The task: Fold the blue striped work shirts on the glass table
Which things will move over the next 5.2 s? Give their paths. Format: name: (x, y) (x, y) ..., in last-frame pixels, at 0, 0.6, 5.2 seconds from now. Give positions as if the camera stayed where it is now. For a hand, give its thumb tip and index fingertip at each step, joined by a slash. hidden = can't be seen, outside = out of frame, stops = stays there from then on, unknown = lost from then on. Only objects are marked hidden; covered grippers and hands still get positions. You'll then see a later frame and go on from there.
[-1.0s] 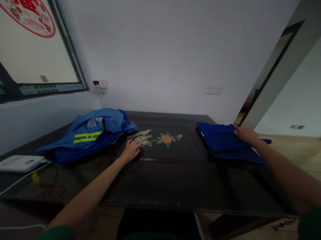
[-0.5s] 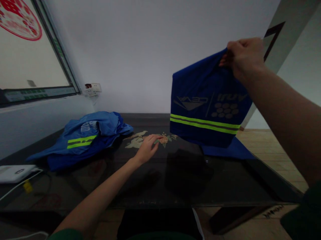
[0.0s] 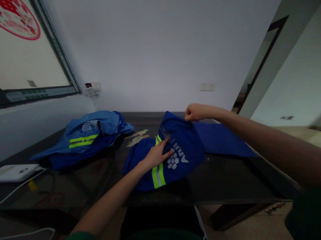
blue striped work shirt: (167, 155) (169, 161) (83, 136)
left hand: (172, 153)/(169, 138) (165, 151)/(166, 152) (103, 148)/(100, 138)
right hand: (188, 120)/(193, 122) (204, 150)/(203, 147) (221, 140)/(226, 142)

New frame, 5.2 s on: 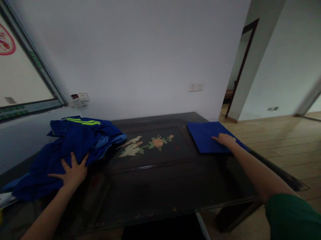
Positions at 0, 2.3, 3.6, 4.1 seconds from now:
blue striped work shirt: (68, 152) (42, 159) stops
blue striped work shirt: (212, 137) (159, 153) (162, 125) (148, 152)
left hand: (92, 162)/(88, 151) (124, 156)/(128, 141) (94, 25)/(92, 28) (125, 72)/(126, 72)
right hand: (214, 137)/(219, 139) (163, 57)/(166, 62) (193, 42)/(202, 50) (159, 97)/(161, 92)

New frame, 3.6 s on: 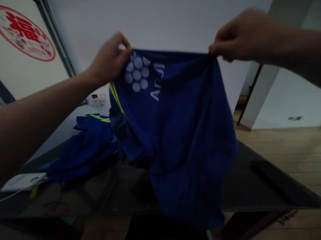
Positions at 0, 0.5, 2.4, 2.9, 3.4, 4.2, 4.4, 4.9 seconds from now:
blue striped work shirt: (176, 127) (161, 150) (59, 111) (91, 142) (94, 141) (100, 139) (104, 140) (98, 141)
left hand: (130, 46)/(128, 47) (148, 80)/(148, 80) (34, 67)/(15, 57) (98, 137)/(90, 133) (89, 139)/(89, 136) (104, 126)/(104, 123) (103, 123)/(103, 115) (88, 138)/(91, 138)
right hand: (209, 57)/(216, 64) (175, 102)/(177, 98) (157, 158)/(157, 161) (162, 165)/(161, 168) (161, 166)/(161, 169) (161, 165)/(161, 170) stops

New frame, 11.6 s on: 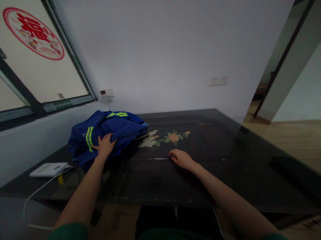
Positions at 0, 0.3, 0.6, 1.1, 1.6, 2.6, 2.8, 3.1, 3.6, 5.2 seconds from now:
blue striped work shirt: (104, 137) (103, 136) (109, 132) (169, 175) (186, 185) (169, 184) (169, 192) (170, 190) (171, 192) (178, 158)
left hand: (117, 139)/(113, 134) (89, 129)/(89, 124) (103, 110)/(103, 103) (163, 141)/(167, 133) (154, 157)/(154, 147) (110, 161)/(109, 164) (112, 170)/(112, 171) (163, 148)/(166, 147) unknown
right hand: (173, 158)/(170, 157) (172, 156)/(168, 156) (165, 146)/(162, 137) (190, 152)/(187, 147) (225, 161)/(218, 158) (225, 157)/(225, 160) (220, 171)/(217, 167) (216, 152)/(211, 149) (199, 155)/(197, 152) (205, 99)/(208, 101)

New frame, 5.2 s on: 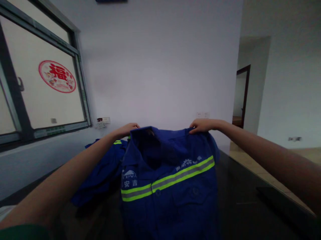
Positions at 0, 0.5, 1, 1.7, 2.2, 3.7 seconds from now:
blue striped work shirt: (170, 187) (174, 220) (186, 225) (186, 220) (169, 223) (169, 195)
right hand: (189, 133)/(192, 134) (185, 165)/(182, 162) (174, 177)/(173, 167) (192, 161)/(190, 150) (165, 167)/(161, 151) (191, 140)/(190, 138)

